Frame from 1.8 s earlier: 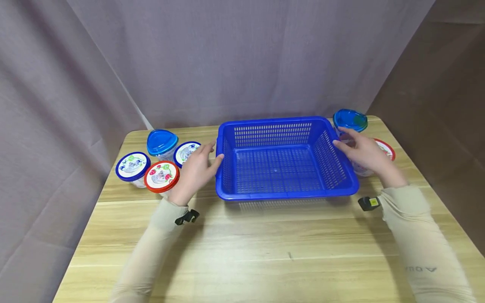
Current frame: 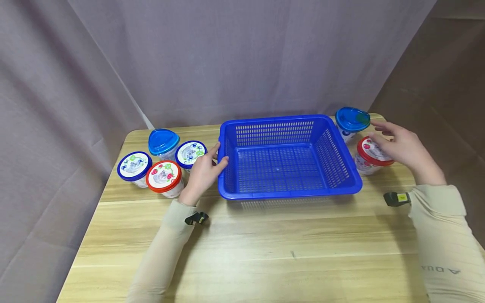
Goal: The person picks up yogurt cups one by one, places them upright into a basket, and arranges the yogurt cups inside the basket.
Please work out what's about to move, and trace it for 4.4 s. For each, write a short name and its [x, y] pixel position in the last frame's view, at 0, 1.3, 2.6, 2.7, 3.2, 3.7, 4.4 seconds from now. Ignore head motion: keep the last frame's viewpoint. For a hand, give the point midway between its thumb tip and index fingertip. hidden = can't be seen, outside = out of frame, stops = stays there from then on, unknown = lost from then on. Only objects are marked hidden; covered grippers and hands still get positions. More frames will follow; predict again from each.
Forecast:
yogurt cup with red-rimmed round lid: [371, 157] [373, 155] [373, 154] [373, 153] [375, 141] [372, 129] [348, 109]
right hand: [377, 129] [387, 145] [388, 148] [387, 147] [393, 136] [392, 123] [366, 103]

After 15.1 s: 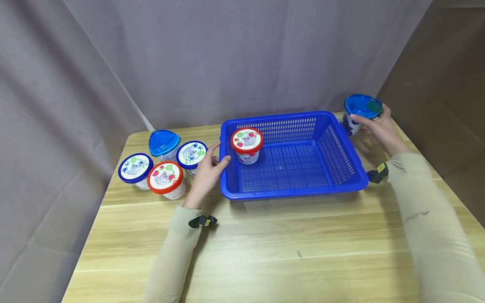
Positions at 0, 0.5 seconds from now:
yogurt cup with blue triangular lid and green mark: [359, 113] [364, 89]
right hand: [375, 109] [384, 84]

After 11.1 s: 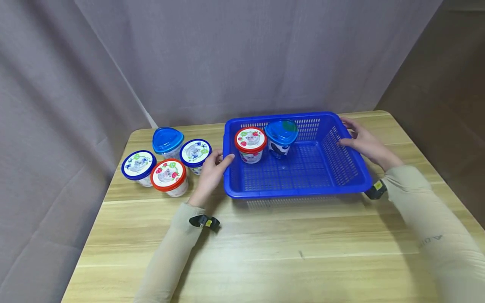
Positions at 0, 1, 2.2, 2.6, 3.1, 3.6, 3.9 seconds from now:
left hand: [240, 154] [236, 150] [130, 154] [138, 160] [141, 164] [144, 167] unknown

